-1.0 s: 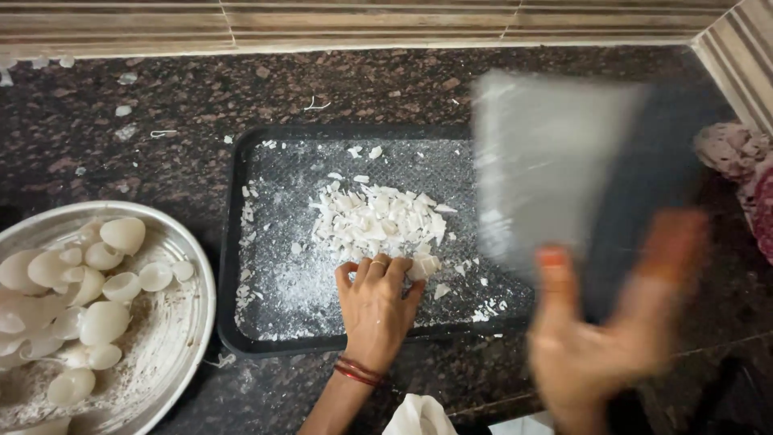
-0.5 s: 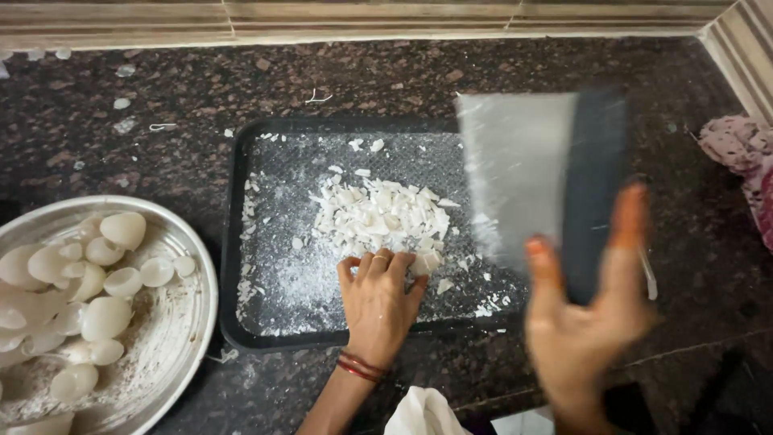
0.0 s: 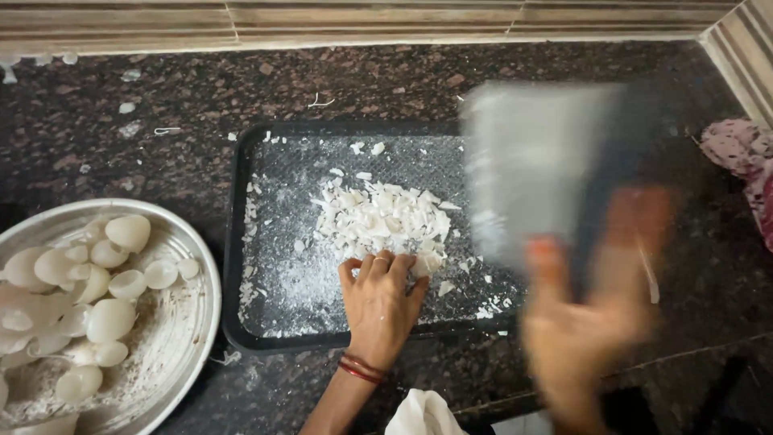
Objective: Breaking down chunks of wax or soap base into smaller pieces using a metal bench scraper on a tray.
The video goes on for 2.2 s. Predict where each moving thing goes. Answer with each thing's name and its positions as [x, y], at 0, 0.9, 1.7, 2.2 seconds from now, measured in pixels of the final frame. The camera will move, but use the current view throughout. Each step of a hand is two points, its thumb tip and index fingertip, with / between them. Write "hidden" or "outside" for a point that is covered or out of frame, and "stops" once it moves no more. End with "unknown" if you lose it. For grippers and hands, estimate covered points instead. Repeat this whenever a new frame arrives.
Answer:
metal bench scraper with black handle: [558, 184] [623, 177] [454, 216] [562, 181]
right hand: [531, 243]/[590, 197] [596, 242]/[715, 211] [467, 252]/[507, 203] [543, 239]/[646, 207]

